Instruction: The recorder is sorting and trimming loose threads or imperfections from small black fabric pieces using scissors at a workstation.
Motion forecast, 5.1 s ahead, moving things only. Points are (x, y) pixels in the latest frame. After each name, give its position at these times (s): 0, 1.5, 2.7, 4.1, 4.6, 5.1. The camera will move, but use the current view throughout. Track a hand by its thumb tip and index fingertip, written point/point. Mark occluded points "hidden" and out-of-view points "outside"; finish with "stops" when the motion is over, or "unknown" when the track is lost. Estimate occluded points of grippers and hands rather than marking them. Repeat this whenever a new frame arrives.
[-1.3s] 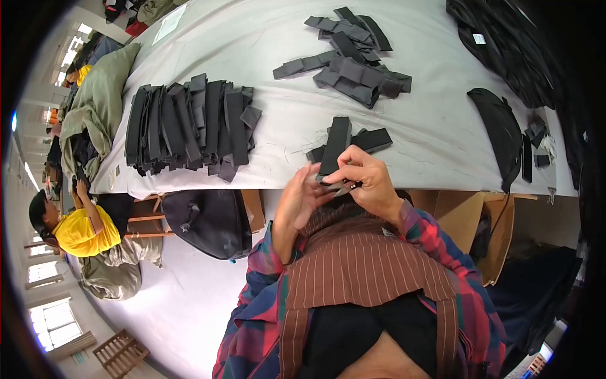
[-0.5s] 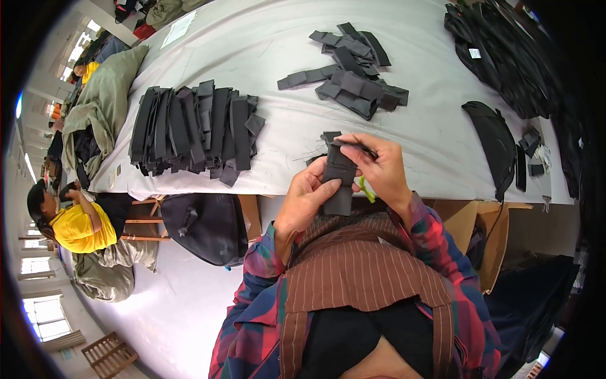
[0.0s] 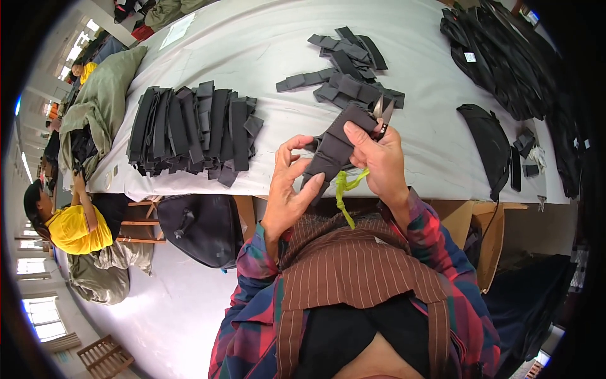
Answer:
black fabric strap: (334, 150) (314, 135) (330, 154) (300, 137) (308, 144) (305, 139)
thread snips with yellow-green ribbon: (381, 123) (371, 118) (353, 138) (348, 165) (344, 154) (345, 165)
left hand: (321, 180)/(319, 165) (317, 160)/(311, 151) (311, 155)/(308, 138) (302, 156)/(286, 146) (304, 154)/(291, 150) (301, 151)/(288, 146)
right hand: (351, 127)/(351, 132) (349, 123)/(349, 107) (344, 141)/(337, 134) (347, 169)/(335, 157) (349, 155)/(335, 148) (344, 168)/(343, 161)

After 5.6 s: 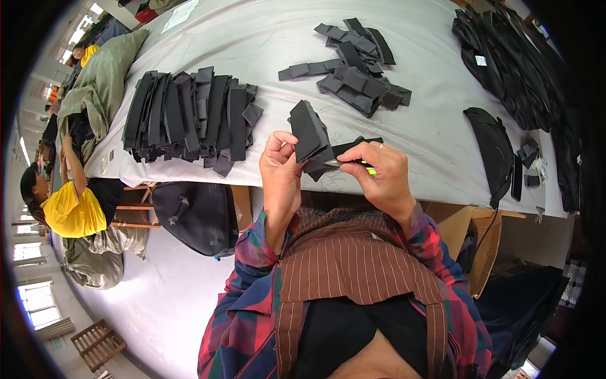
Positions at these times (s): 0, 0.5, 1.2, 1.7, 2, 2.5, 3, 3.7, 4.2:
black fabric strap: (311, 135) (310, 132) (329, 178) (315, 187) (315, 191) (312, 187) (307, 177) (305, 182) (312, 181)
thread snips with yellow-green ribbon: (348, 164) (338, 167) (370, 135) (341, 138) (337, 142) (336, 138) (514, 34) (324, 128) (325, 143)
left hand: (306, 149)/(292, 141) (309, 145)/(297, 141) (329, 152)/(327, 134) (319, 149)/(326, 145) (325, 155)/(334, 149) (323, 152)/(331, 146) (298, 128)/(314, 127) (291, 131)/(308, 130) (282, 126)/(302, 115)
right hand: (343, 166)/(347, 160) (337, 170)/(340, 163) (351, 136)/(350, 142) (353, 143)/(344, 127) (346, 140)/(338, 133) (348, 133)/(341, 130) unknown

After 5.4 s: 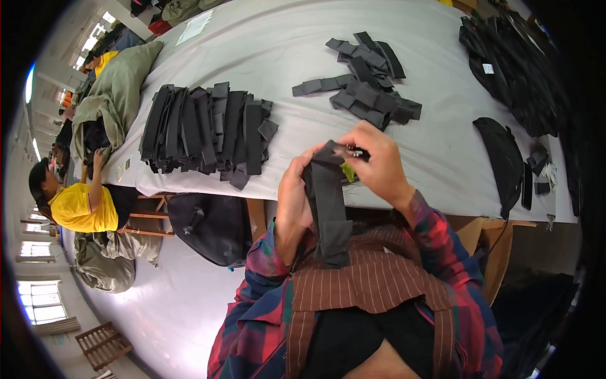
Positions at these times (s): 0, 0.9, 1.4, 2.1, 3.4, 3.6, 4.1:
thread snips with yellow-green ribbon: (350, 153) (339, 185) (345, 185) (368, 176) (333, 188) stops
left hand: (301, 153)/(323, 142) (293, 159)/(306, 159) (290, 160)/(303, 160) (298, 159)/(308, 164) (314, 161)/(315, 170) stops
right hand: (344, 155)/(342, 144) (342, 187)/(338, 176) (346, 189)/(343, 176) (349, 175)/(353, 181) (335, 191)/(338, 183) (335, 195)/(338, 188) (337, 190)/(341, 183)

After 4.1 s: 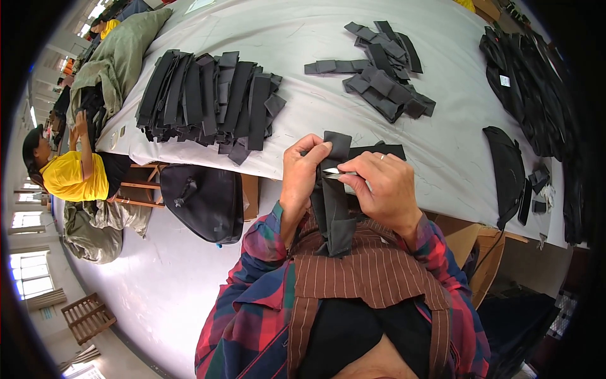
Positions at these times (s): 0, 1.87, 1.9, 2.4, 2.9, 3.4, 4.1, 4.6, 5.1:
black fabric strap: (333, 194) (328, 161) (331, 161) (331, 138) (323, 134) (345, 137) (342, 154) (334, 176) (332, 196)
thread snips with yellow-green ribbon: (341, 174) (364, 165) (366, 165) (388, 175) (364, 188) (360, 198) (381, 123) (363, 133) (369, 148)
left hand: (326, 145)/(324, 156) (314, 170)/(325, 127) (315, 170)/(327, 126) (310, 143)/(299, 118) (297, 134)/(305, 122) (327, 144)/(327, 114) (340, 149)/(341, 117) (337, 169)/(344, 138) (346, 175)/(357, 145)
right hand: (344, 177)/(350, 170) (353, 182)/(340, 151) (354, 183)/(340, 151) (372, 180)/(369, 182) (359, 186)/(359, 179) (350, 197)/(347, 190) (383, 136)/(379, 114) (365, 129)/(361, 124) (359, 150)/(363, 140)

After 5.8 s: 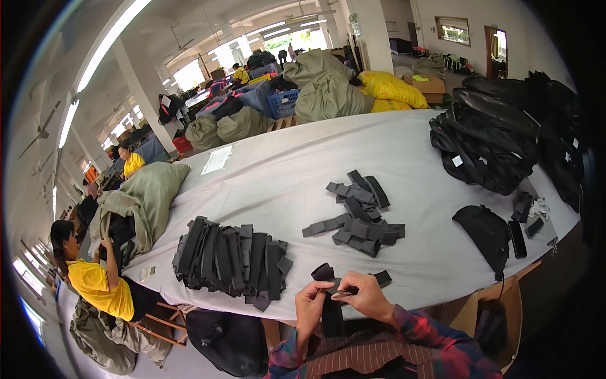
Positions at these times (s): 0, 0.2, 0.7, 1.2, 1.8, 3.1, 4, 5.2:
black fabric strap: (329, 298) (336, 294) (337, 294) (328, 277) (329, 279) (328, 290) (321, 288) (319, 289)
thread snips with yellow-green ribbon: (345, 292) (345, 291) (348, 298) (375, 235) (343, 288) (356, 277) (340, 285) (341, 286)
left hand: (324, 290)/(331, 284) (325, 286)/(332, 283) (336, 290)/(333, 278) (319, 267)/(315, 257) (322, 273)/(320, 263) (322, 285)/(324, 282) (326, 291)/(322, 274) (326, 292)/(323, 276)
right hand: (333, 298)/(343, 292) (338, 294)/(344, 288) (343, 301)/(346, 294) (358, 242)/(356, 227) (344, 290)/(343, 284) (350, 279)/(349, 273) (344, 286)/(346, 284) (346, 286)/(345, 281)

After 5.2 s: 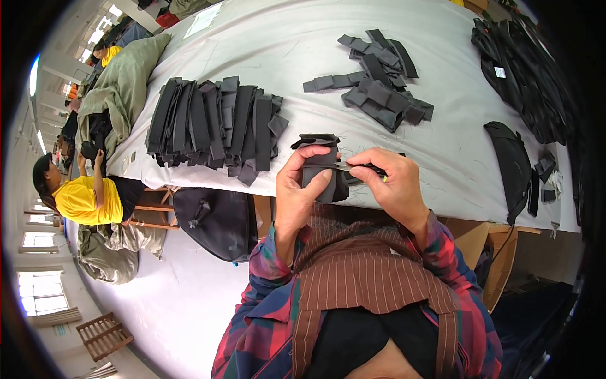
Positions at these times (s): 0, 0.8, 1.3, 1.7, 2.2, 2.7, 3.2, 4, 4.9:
black fabric strap: (320, 168) (330, 169) (304, 155) (307, 154) (310, 157) (304, 157) (313, 168) (318, 168) (348, 179)
thread snips with yellow-green ribbon: (350, 168) (363, 162) (360, 164) (347, 164) (346, 165) (344, 157) (361, 168) (350, 169) (375, 151)
left hand: (329, 172)/(327, 150) (330, 166)/(319, 147) (293, 156)/(287, 146) (308, 164)/(297, 148) (328, 174)/(313, 155) (327, 174)/(308, 158) (302, 172)/(310, 168) (323, 179)/(317, 149) (351, 199)/(332, 138)
right hand: (357, 170)/(356, 162) (359, 165)/(357, 157) (359, 170)/(356, 158) (354, 172)/(352, 161) (350, 171)/(349, 165) (353, 165)/(353, 163) (361, 168)/(352, 163) (359, 171)/(354, 164) (353, 152)/(359, 143)

